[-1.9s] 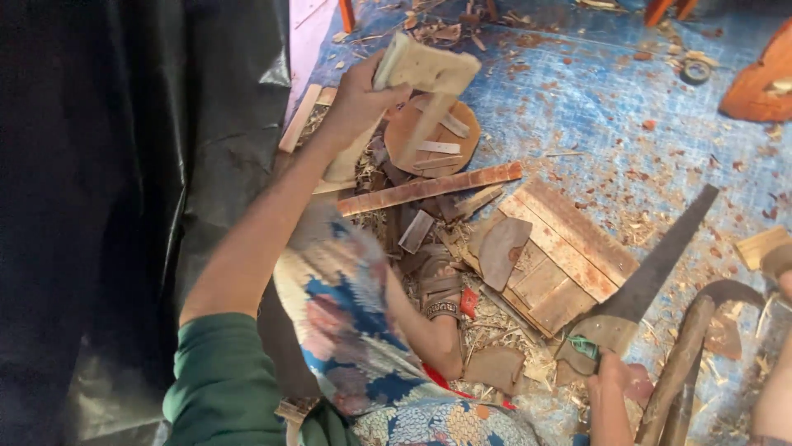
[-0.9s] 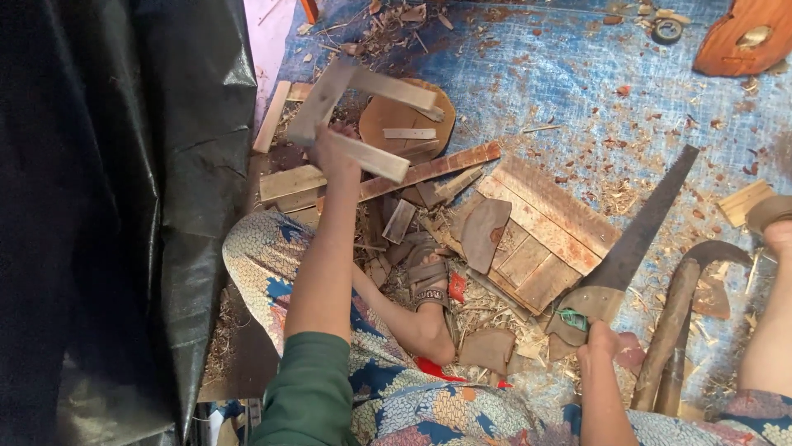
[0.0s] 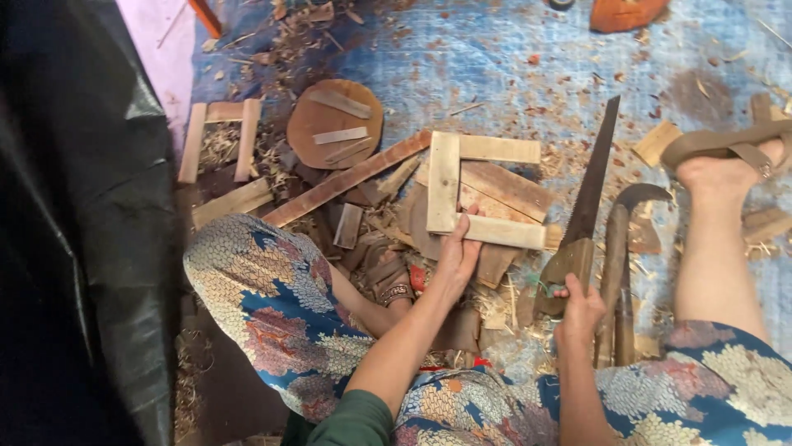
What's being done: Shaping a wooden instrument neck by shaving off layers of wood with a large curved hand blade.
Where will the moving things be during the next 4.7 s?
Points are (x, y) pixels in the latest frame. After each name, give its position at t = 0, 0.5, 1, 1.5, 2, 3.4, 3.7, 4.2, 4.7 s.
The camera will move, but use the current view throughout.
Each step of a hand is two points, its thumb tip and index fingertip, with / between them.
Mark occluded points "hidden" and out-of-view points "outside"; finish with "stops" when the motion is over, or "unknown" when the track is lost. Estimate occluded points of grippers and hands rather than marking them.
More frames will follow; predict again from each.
U-shaped pale wooden frame: (458, 186) (462, 181) (460, 177) (341, 149) (259, 221) (288, 202) stops
hand saw with wooden handle: (584, 217) (558, 207) (555, 201) (604, 211) (570, 208) (580, 227) (578, 222) (585, 223) (560, 207)
small rectangular wood block: (348, 225) (348, 225) (348, 225) (348, 225) (348, 225) (424, 179) (491, 177) (502, 204) (509, 192)
left hand: (464, 216)/(465, 207) (442, 209)/(460, 232) (464, 205)/(422, 183) (337, 177)/(332, 179) (303, 203)/(292, 193) (402, 155)/(404, 155) (466, 172)/(469, 178) (484, 216)/(481, 209) (501, 208)/(503, 176)
right hand: (573, 274)/(574, 286) (559, 284)/(547, 303) (553, 287)/(548, 296) (587, 288)/(580, 295) (565, 281)/(558, 290) (578, 281)/(564, 298) (575, 286)/(561, 305) (576, 287)/(560, 309) (558, 290)/(550, 303)

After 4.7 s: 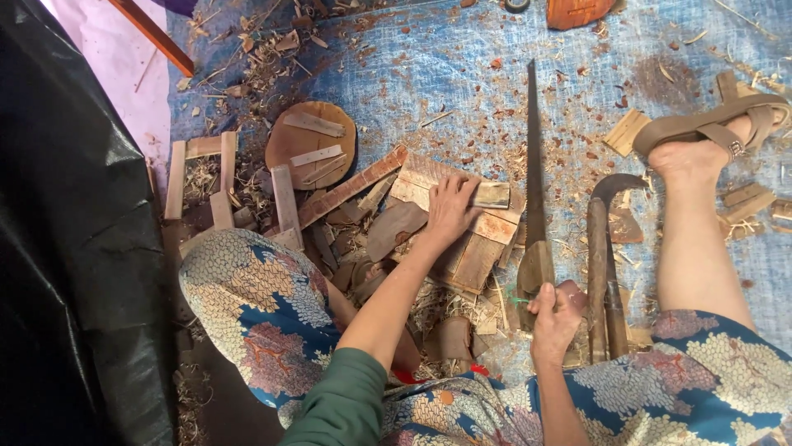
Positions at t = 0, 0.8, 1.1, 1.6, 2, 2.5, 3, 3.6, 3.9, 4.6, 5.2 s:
hand saw with wooden handle: (536, 204) (527, 201) (522, 206) (517, 204) (504, 206) (505, 200) (506, 207) (500, 188) (503, 202) (506, 224) (503, 183)
small rectangular wood block: (484, 195) (496, 196) (506, 193) (508, 194) (504, 194) (502, 194) (501, 195) (497, 194) stops
left hand: (481, 210)/(479, 178) (495, 181)/(487, 186) (502, 178)/(492, 180) (497, 181)/(490, 183) stops
right hand: (542, 287)/(536, 301) (531, 290)/(523, 304) (526, 301)/(519, 313) (513, 303)/(510, 311) (502, 304)/(501, 313) (507, 295)/(506, 320) (511, 304)/(511, 328) (510, 277)/(509, 304) (517, 294)/(512, 318) (517, 323)/(512, 346) (512, 271)/(509, 290)

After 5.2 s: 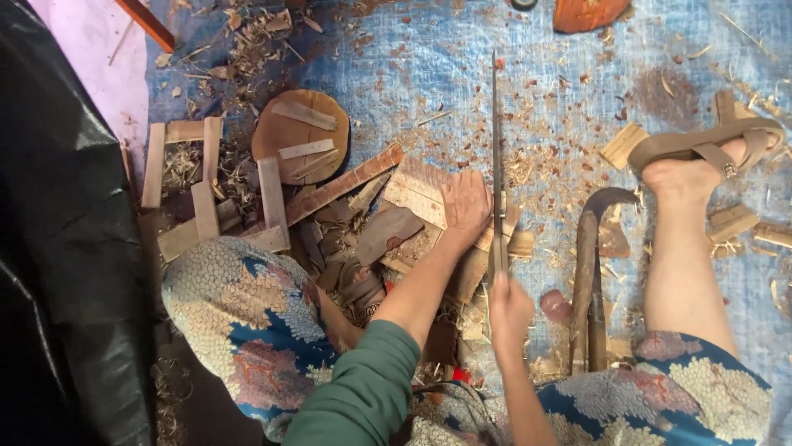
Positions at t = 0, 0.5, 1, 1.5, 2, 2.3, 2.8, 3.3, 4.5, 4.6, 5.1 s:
hand saw with wooden handle: (497, 186) (499, 188) (498, 220) (496, 237) (500, 239) (499, 243) (497, 198) (498, 222) (498, 210) (500, 248) (499, 241)
right hand: (501, 277)/(495, 294) (502, 280)/(493, 300) (501, 321)/(494, 344) (501, 338)/(490, 359) (500, 350)/(493, 351) (503, 352)/(498, 343) (500, 294)/(493, 305) (504, 323)/(495, 340) (503, 303)/(497, 312) (514, 350)/(501, 370) (512, 342)/(502, 357)

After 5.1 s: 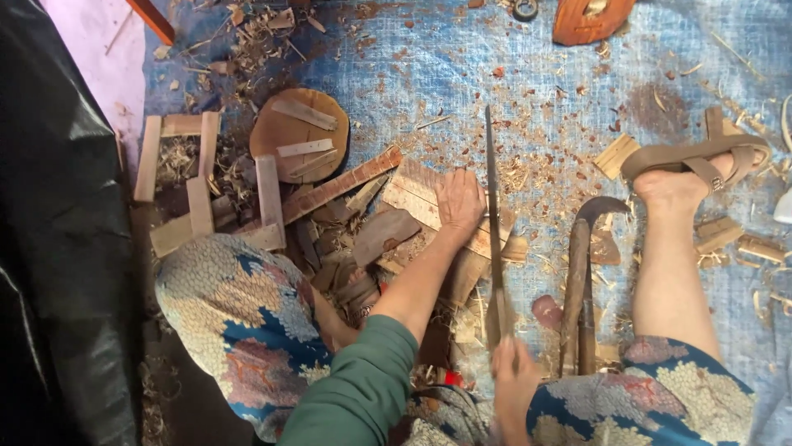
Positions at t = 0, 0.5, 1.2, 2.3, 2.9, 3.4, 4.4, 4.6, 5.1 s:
hand saw with wooden handle: (495, 244) (494, 208) (492, 231) (493, 200) (493, 249) (494, 228) (491, 191) (492, 247) (493, 229)
right hand: (505, 343)/(495, 358) (502, 298)/(493, 313) (498, 330)/(489, 341) (502, 296)/(490, 305) (502, 351)/(485, 363) (507, 328)/(492, 344) (498, 280)/(484, 299) (505, 349)/(487, 362) (505, 328)/(491, 347)

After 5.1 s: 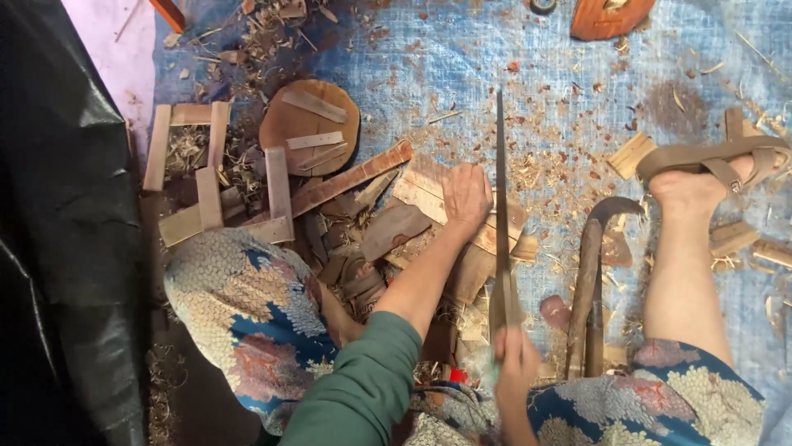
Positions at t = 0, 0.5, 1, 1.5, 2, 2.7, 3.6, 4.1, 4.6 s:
hand saw with wooden handle: (502, 232) (501, 192) (499, 235) (499, 234) (502, 232) (499, 227) (504, 223) stops
dark half-round wood piece: (395, 229) (395, 229) (395, 229) (395, 229) (395, 229) (395, 229) (400, 228) (381, 216) (356, 203)
left hand: (484, 174)/(479, 180) (484, 173)/(481, 179) (480, 171)/(477, 179) (482, 172)/(477, 178) (458, 175)/(460, 175) (459, 302)/(460, 267) (396, 230)/(375, 225) (356, 222)/(359, 219) (349, 208)/(323, 194)
right hand: (511, 332)/(496, 350) (506, 288)/(492, 302) (505, 337)/(490, 332) (499, 336)/(489, 334) (504, 333)/(492, 335) (507, 327)/(494, 332) (506, 322)/(496, 329) stops

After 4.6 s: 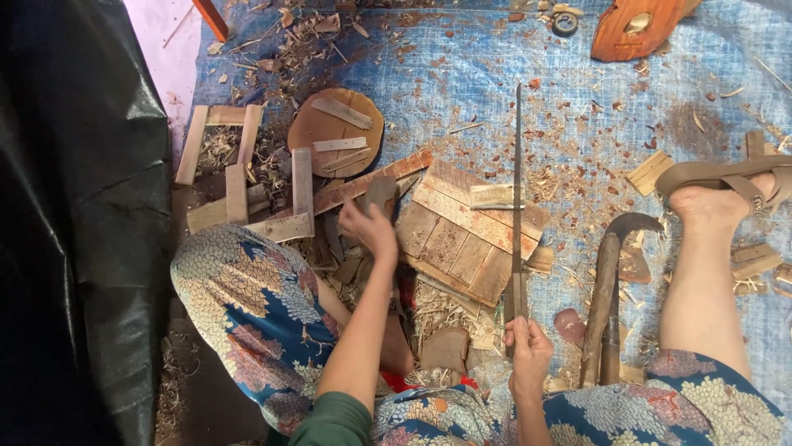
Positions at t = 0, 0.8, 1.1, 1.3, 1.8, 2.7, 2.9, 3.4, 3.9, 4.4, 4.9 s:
hand saw with wooden handle: (517, 224) (515, 230) (516, 232) (514, 232) (514, 214) (515, 233) (517, 201) (517, 188) (514, 215) (514, 241) (517, 249)
left hand: (372, 207)/(348, 193) (502, 213)/(491, 188) (502, 180)/(495, 189) (498, 179)/(494, 188) (496, 185)/(496, 192) (498, 184)/(494, 189) (500, 187)/(496, 190) (498, 184)/(494, 189) stops
right hand: (516, 321)/(507, 329) (516, 329)/(505, 334) (521, 327)/(509, 335) (517, 328)/(507, 337) (517, 301)/(509, 319) (526, 333)/(512, 351) (523, 287)/(515, 308) (521, 276)/(512, 292) (521, 305)/(512, 327) (525, 337)/(511, 363) (526, 345)/(516, 372)

